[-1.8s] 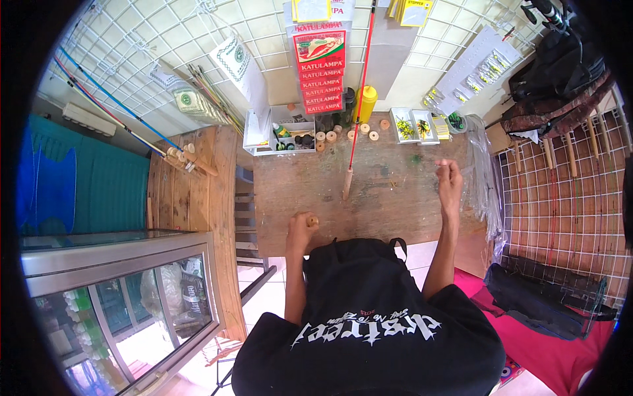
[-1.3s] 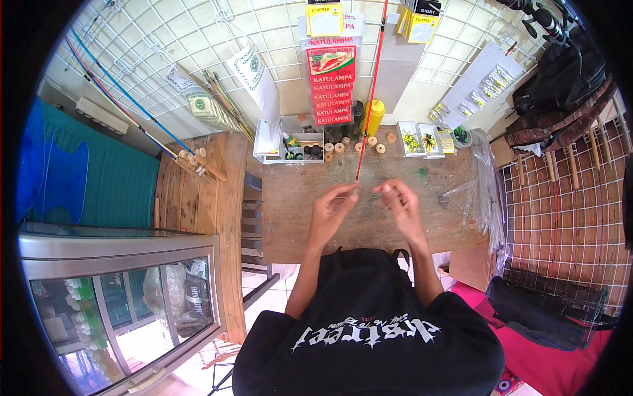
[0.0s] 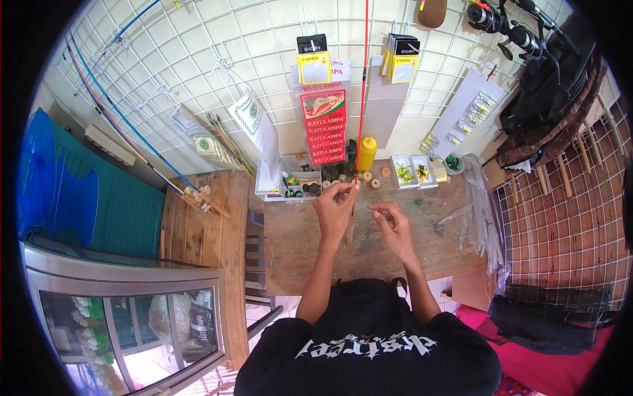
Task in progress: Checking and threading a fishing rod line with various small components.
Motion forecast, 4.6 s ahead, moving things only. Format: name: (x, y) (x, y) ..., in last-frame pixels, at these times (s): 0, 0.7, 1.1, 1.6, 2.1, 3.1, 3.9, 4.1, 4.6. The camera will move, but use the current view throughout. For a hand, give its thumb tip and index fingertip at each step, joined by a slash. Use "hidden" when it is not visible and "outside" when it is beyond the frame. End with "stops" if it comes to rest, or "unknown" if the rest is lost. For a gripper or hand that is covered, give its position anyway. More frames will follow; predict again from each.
red fishing rod with wooden handle: (363, 99) (363, 99) (363, 99) (363, 99) (363, 99) (362, 91) (374, 111) (393, 127) (400, 142)
left hand: (355, 188)/(352, 186) (355, 184)/(351, 182) (354, 182)/(351, 178) (351, 178)/(347, 172) (353, 178)/(348, 171) (358, 123)/(353, 108) (378, 134)/(373, 128) (388, 151)/(381, 144) (401, 160)/(397, 153)
right hand: (376, 214)/(373, 207) (380, 210)/(376, 205) (380, 209)/(376, 203) (358, 174)/(364, 169) (361, 167)/(366, 163) (376, 109)/(376, 101) (375, 158)/(376, 145) (390, 170)/(392, 156) (402, 182)/(402, 170)

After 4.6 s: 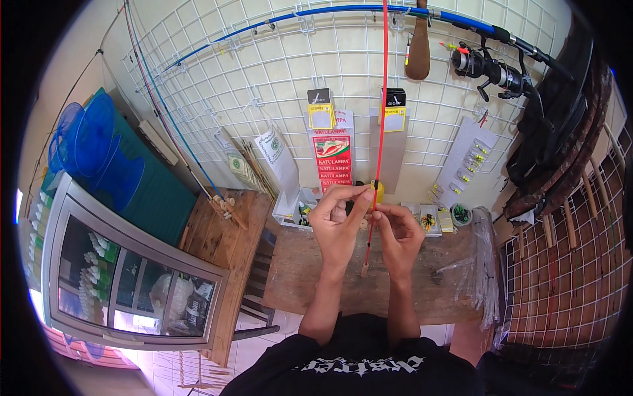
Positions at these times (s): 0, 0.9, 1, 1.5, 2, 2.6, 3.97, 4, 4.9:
red fishing rod with wooden handle: (377, 181) (385, 185) (385, 185) (384, 188) (386, 188) (383, 188) (402, 134) (406, 130) (400, 202)
left hand: (368, 194)/(365, 188) (375, 204)/(371, 196) (376, 205)/(373, 196) (376, 205)/(375, 197) (374, 203)/(371, 197) (376, 204)/(373, 195) (397, 148)/(393, 138) (404, 145)/(401, 137) (406, 204)/(400, 200)
right hand: (375, 216)/(377, 205) (382, 221)/(384, 211) (382, 221)/(384, 212) (382, 223)/(383, 213) (382, 223)/(384, 214) (379, 223)/(382, 215) (379, 218)/(381, 206) (381, 218)/(383, 205) (331, 256)/(341, 232)

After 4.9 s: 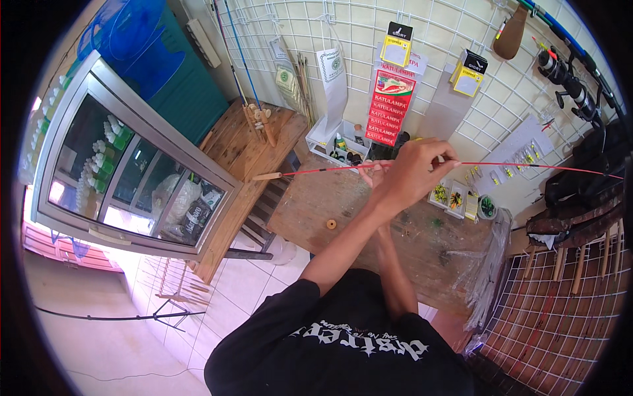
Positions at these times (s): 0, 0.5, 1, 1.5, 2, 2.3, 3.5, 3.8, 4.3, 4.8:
red fishing rod with wooden handle: (450, 163) (430, 163) (429, 164) (429, 158) (436, 159) (439, 161) (437, 163) (437, 162) (432, 164) (438, 166)
left hand: (458, 167)/(453, 161) (431, 165)/(428, 162) (431, 165)/(428, 161) (431, 160)/(427, 156) (428, 160)/(427, 156) (429, 162)/(429, 157) (435, 168)/(435, 161) stops
right hand: (360, 195)/(377, 174) (338, 205)/(348, 185) (315, 212)/(316, 205) (365, 228)/(363, 224) (422, 183)/(426, 171) (451, 170)/(454, 160) (563, 202)/(559, 200) (567, 225)/(561, 223) (469, 183)/(468, 175) (482, 191)/(475, 195)

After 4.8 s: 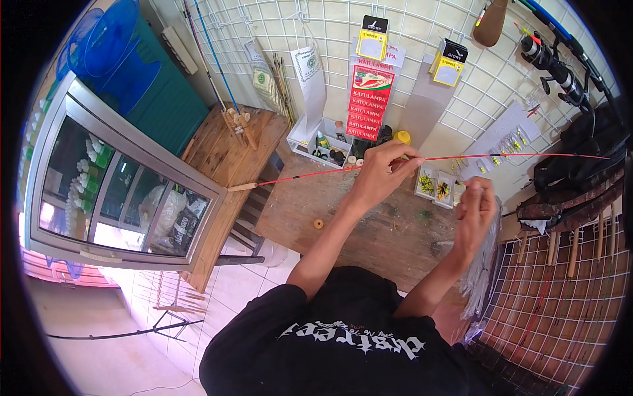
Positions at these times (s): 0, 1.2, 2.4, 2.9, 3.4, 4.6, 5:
red fishing rod with wooden handle: (421, 159) (444, 161) (447, 177) (449, 179) (451, 180) (453, 182) (456, 183)
left hand: (417, 164)/(417, 157) (416, 173)/(419, 159) (405, 179)/(408, 176) stops
right hand: (469, 182)/(461, 187) (482, 182)/(474, 168) (468, 182)/(467, 174) (473, 181)/(472, 176) (468, 181)/(466, 172) (480, 183)/(476, 173) (485, 189)/(487, 177)

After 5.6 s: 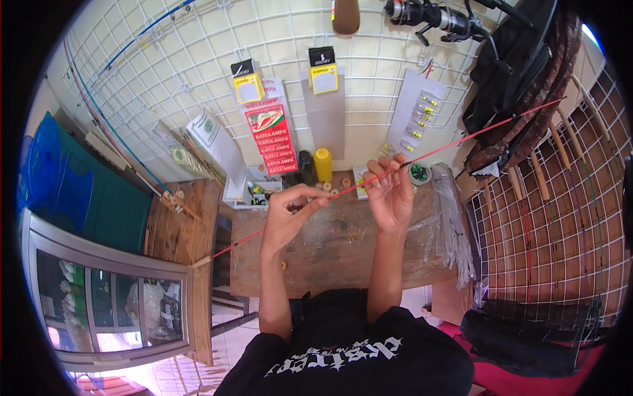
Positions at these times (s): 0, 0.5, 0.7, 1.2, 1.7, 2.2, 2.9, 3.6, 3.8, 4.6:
red fishing rod with wooden handle: (370, 181) (347, 179) (345, 175) (356, 164) (360, 164) (372, 170) (355, 144) (378, 187) (382, 191) (377, 185)
left hand: (323, 202)/(325, 197) (308, 176)/(326, 183) (295, 166)/(324, 180) (334, 191)/(334, 183) (340, 197)/(332, 196) (349, 185)/(343, 191) (331, 172)/(320, 176) (349, 207)/(337, 210) (353, 213)/(340, 214) (350, 215)/(347, 200)
right hand: (410, 170)/(402, 159) (313, 231)/(309, 201) (299, 243)/(292, 231) (381, 210)/(377, 221) (403, 192)/(400, 197) (357, 183)/(353, 184) (438, 202)/(434, 203) (410, 180)/(404, 168) (397, 182)/(392, 174) (395, 181)/(392, 179)

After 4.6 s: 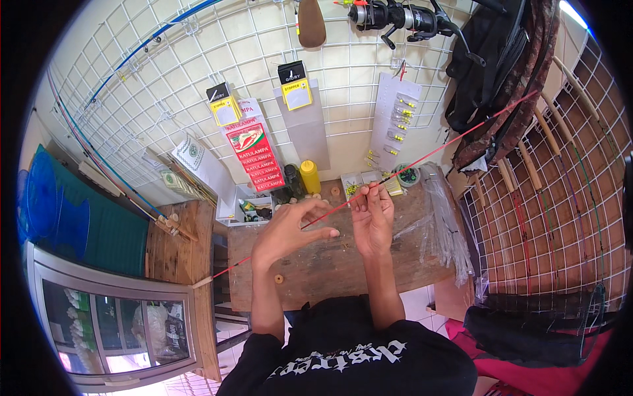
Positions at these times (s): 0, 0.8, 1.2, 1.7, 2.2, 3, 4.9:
left hand: (334, 227)/(331, 212) (364, 184)/(366, 174) (361, 190)/(364, 181) (369, 184)/(367, 178) (368, 185)/(363, 176) (369, 185)/(363, 175) (381, 188)/(379, 173)

